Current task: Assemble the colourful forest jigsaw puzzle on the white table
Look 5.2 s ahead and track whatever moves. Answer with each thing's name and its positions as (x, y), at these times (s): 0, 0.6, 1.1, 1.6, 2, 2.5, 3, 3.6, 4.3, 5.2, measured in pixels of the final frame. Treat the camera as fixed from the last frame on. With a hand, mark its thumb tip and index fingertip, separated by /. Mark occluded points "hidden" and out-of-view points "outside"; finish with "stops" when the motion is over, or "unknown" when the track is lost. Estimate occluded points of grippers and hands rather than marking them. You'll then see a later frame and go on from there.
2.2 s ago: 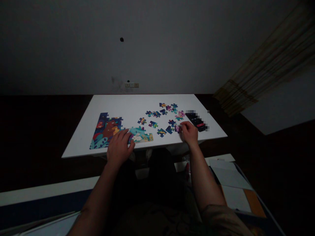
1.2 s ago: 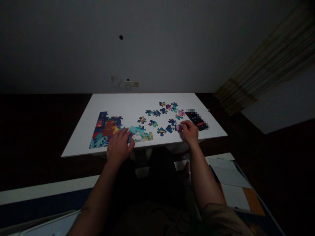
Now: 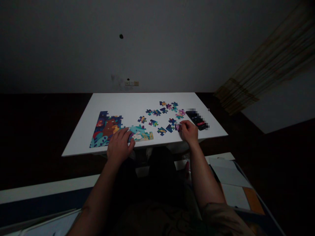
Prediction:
right hand: (184, 125)/(180, 123) (184, 125)/(180, 123) (184, 124)/(181, 123) (187, 124)/(183, 124) (191, 127)/(187, 128) (193, 127)/(190, 129) (193, 126)/(189, 127) (189, 126)/(186, 127) (189, 126)/(185, 126) (179, 130)/(178, 121)

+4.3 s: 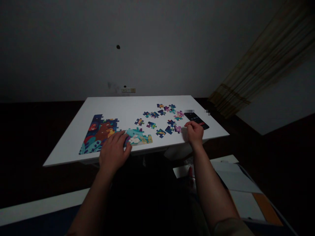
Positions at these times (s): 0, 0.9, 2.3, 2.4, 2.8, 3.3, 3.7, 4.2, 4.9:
right hand: (189, 126)/(185, 127) (179, 131)/(177, 121) (179, 127)/(176, 124) (179, 127)/(176, 125) (179, 128)/(176, 126) (176, 126)/(175, 120) (177, 126)/(174, 123) stops

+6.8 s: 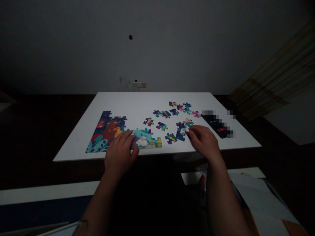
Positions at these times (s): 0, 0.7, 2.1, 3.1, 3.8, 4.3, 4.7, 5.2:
blue, green and purple puzzle piece: (162, 127) (162, 127) (154, 132) stops
right hand: (192, 133)/(189, 129) (193, 133)/(189, 130) (152, 132)/(151, 130) (191, 135)/(184, 131) unknown

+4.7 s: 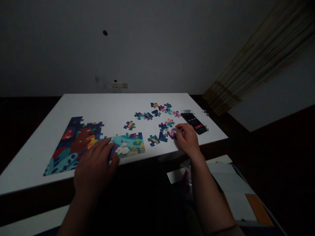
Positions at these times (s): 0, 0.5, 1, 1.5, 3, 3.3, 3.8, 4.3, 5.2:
magenta and navy puzzle piece: (162, 108) (162, 108) (162, 108) (162, 108) (135, 127) (138, 126) (136, 128) stops
navy and orange puzzle piece: (129, 125) (129, 125) (131, 122) (136, 120) stops
blue puzzle piece with yellow streak: (154, 140) (154, 140) (154, 135) (155, 130) hidden hidden hidden hidden (157, 131)
right hand: (180, 131)/(176, 128) (161, 137)/(157, 133) (145, 129)/(135, 125) (159, 134)/(154, 131) (138, 127)/(136, 124) (138, 124)/(133, 121) (138, 128)/(133, 124) (138, 130)/(134, 129) (192, 105)/(196, 111)

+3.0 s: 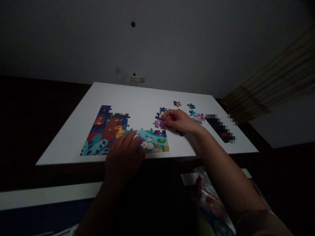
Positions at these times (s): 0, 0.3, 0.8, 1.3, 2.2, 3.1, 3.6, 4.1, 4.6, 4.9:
pink and teal puzzle piece: (199, 119) (199, 119) (199, 119) (199, 119) (199, 119) (199, 119) (199, 120) (199, 119) (150, 124) (151, 126)
right hand: (164, 124)/(161, 120) (165, 121)/(159, 116) (163, 124)/(159, 120) (163, 126)/(159, 125) (238, 109)/(240, 117) (207, 124)/(205, 117) (198, 124)/(198, 122) (198, 118)/(200, 116) (153, 124)/(147, 121) (154, 126)/(147, 125)

